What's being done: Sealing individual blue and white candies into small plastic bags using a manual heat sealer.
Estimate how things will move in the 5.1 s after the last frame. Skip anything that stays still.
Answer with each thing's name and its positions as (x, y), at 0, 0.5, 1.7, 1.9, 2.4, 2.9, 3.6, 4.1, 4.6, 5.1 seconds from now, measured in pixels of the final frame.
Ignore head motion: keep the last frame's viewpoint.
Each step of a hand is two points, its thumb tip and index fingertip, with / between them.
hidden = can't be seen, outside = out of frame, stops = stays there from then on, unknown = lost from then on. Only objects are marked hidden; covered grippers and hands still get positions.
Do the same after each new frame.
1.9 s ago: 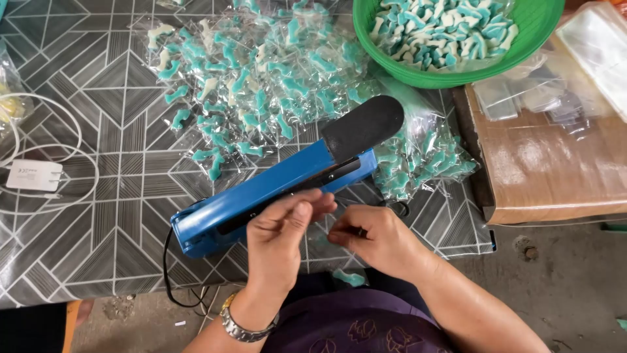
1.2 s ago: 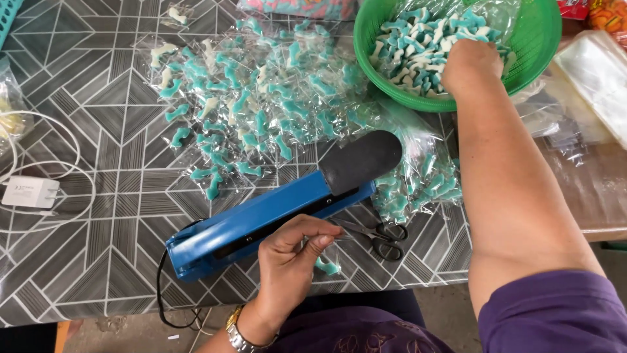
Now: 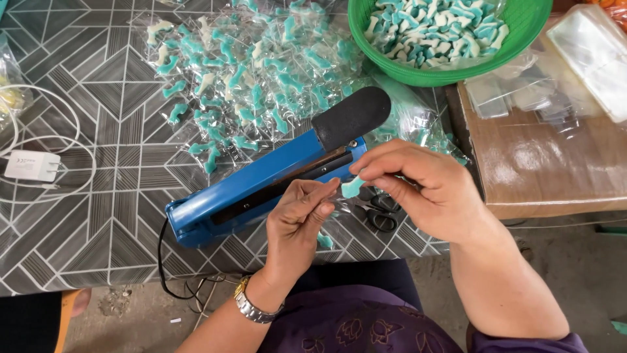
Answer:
clear plastic sleeve with several candies: (331, 224) (328, 221) (324, 219) (324, 222) (325, 223) (334, 218) (321, 226) (316, 232) (317, 238) (312, 233)
blue and white gummy candy: (353, 187) (342, 193) (332, 199) (334, 204) (332, 206) (344, 199) (326, 204) (320, 212) (314, 221) (305, 218)
left hand: (331, 208)/(334, 184) (326, 209)/(328, 182) (319, 200)/(319, 194) (325, 206)/(322, 200) (321, 201)/(317, 202) (353, 235)/(341, 199) (333, 226)/(333, 207) (315, 213)/(311, 203) (295, 215)/(298, 213) (286, 215)/(276, 207)
right hand: (378, 177)/(364, 176) (360, 183)/(344, 180) (348, 191)/(332, 189) (347, 195)/(331, 193) (329, 222)/(323, 200) (342, 190)/(338, 185) (335, 209)/(324, 204) (322, 209)/(319, 208) (317, 201)/(319, 206) (319, 197)/(326, 183)

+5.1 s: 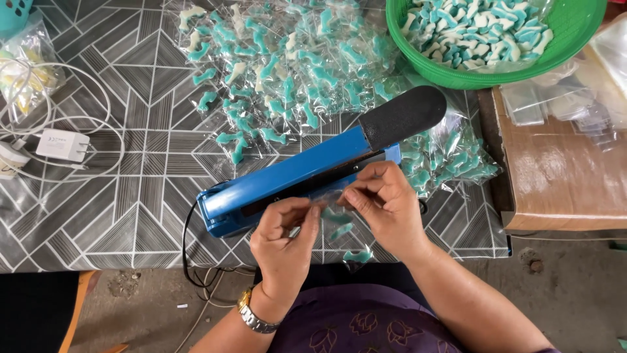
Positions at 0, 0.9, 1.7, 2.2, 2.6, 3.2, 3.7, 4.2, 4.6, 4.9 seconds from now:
clear plastic sleeve with several candies: (343, 230) (334, 229) (338, 226) (336, 225) (334, 229) (338, 242) (335, 224) (336, 217) stops
blue and white gummy candy: (336, 216) (320, 187) (326, 191) (324, 191) (323, 192) (321, 192) (320, 192) (327, 190) stops
left hand: (318, 211)/(309, 203) (328, 209)/(331, 193) (330, 224)/(310, 179) (322, 226)/(302, 177) (322, 230)/(301, 199) (332, 210)/(336, 205) (335, 199)/(342, 202) (329, 203)/(344, 204) (329, 205)/(342, 204) (340, 213)/(343, 204)
right hand: (351, 194)/(360, 181) (325, 223)/(322, 184) (327, 221)/(322, 172) (326, 213)/(330, 172) (316, 212)/(308, 180) (303, 235)/(308, 178) (333, 259)/(310, 182) (337, 77)/(372, 45) (350, 97)/(361, 79) (357, 95)/(359, 96)

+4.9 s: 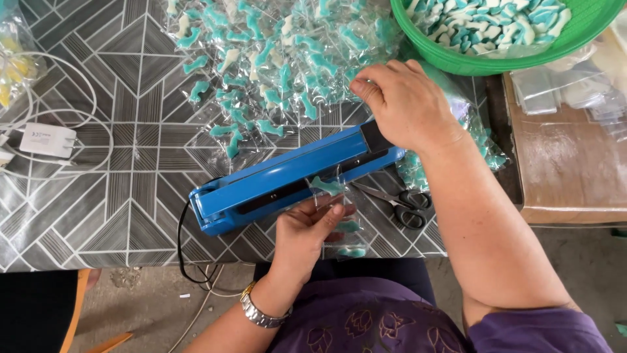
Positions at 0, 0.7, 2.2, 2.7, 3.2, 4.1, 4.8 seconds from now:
clear plastic sleeve with several candies: (338, 213) (335, 213) (333, 210) (335, 212) (331, 213) (334, 212) (344, 230)
blue and white gummy candy: (326, 185) (324, 186) (322, 185) (324, 184) (322, 186) (324, 186) (345, 218)
left hand: (340, 208)/(342, 198) (355, 224)/(345, 199) (345, 212)/(342, 198) (336, 201)/(344, 198) (337, 198)/(346, 197) (328, 201)/(341, 209) (347, 240)/(362, 236)
right hand: (357, 82)/(359, 82) (362, 87)/(360, 105) (364, 91)/(366, 100) (446, 134)/(411, 101) (317, 229)/(325, 165) (339, 161)/(335, 152) (355, 204)/(365, 168)

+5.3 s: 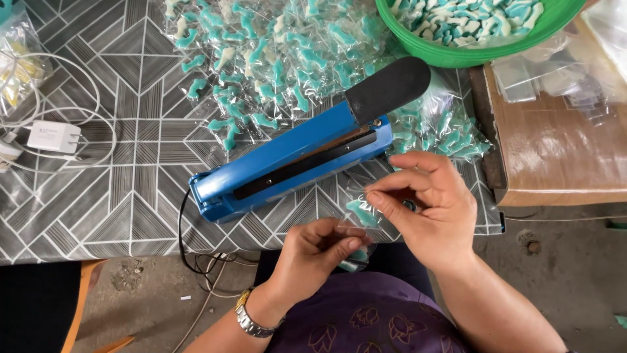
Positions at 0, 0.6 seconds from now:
clear plastic sleeve with several candies: (358, 224) (345, 241)
left hand: (357, 243)/(362, 236) (337, 268)/(355, 230)
right hand: (372, 194)/(377, 183) (407, 214)/(403, 198)

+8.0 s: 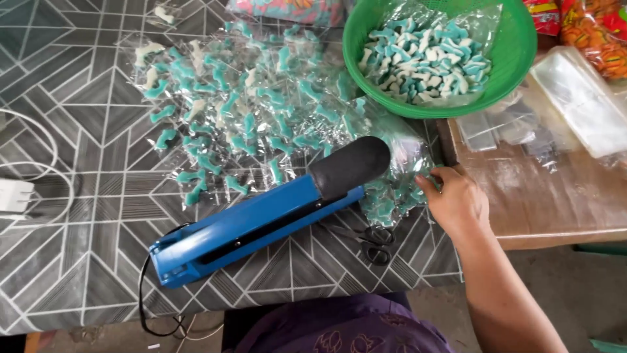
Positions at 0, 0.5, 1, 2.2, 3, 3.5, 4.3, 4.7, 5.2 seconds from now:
clear plastic sleeve with one candy: (423, 182) (414, 176) (448, 227) (302, 234) (283, 234) (292, 224) stops
right hand: (421, 182)/(433, 179) (410, 179)/(429, 168) (444, 209)/(444, 194) (316, 220)/(315, 226) (291, 281)/(264, 213) (311, 294)/(307, 255) (307, 141)/(319, 106) (311, 140)/(311, 114) (313, 136)/(311, 125)

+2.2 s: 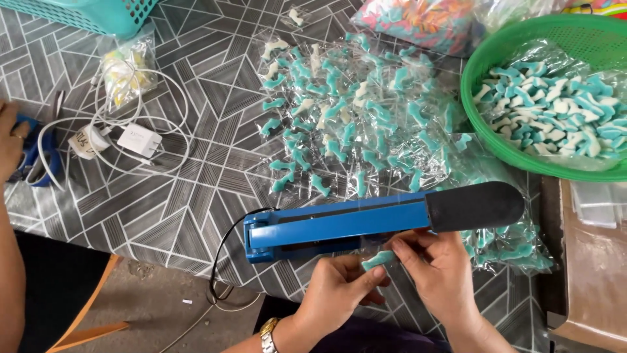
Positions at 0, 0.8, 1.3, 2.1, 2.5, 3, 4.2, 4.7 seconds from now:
blue heat sealer with black handle: (362, 224) (362, 224) (362, 224) (350, 229) (347, 230) (347, 225) (346, 228) (343, 228)
clear plastic sleeve with one candy: (376, 251) (361, 245) (370, 238) stops
left hand: (384, 267)/(383, 263) (366, 257)/(366, 282) (369, 254)/(384, 269) (373, 254)/(389, 276) (376, 260)/(385, 274) (375, 262)/(382, 260) (377, 266)/(381, 270) (374, 265)/(382, 261)
right hand: (395, 242)/(390, 246) (364, 294)/(350, 220) (395, 317)/(399, 277) (413, 163)/(429, 132) (415, 162)/(418, 137) (418, 159)/(412, 147) (414, 165)/(410, 159) (408, 169)/(409, 164)

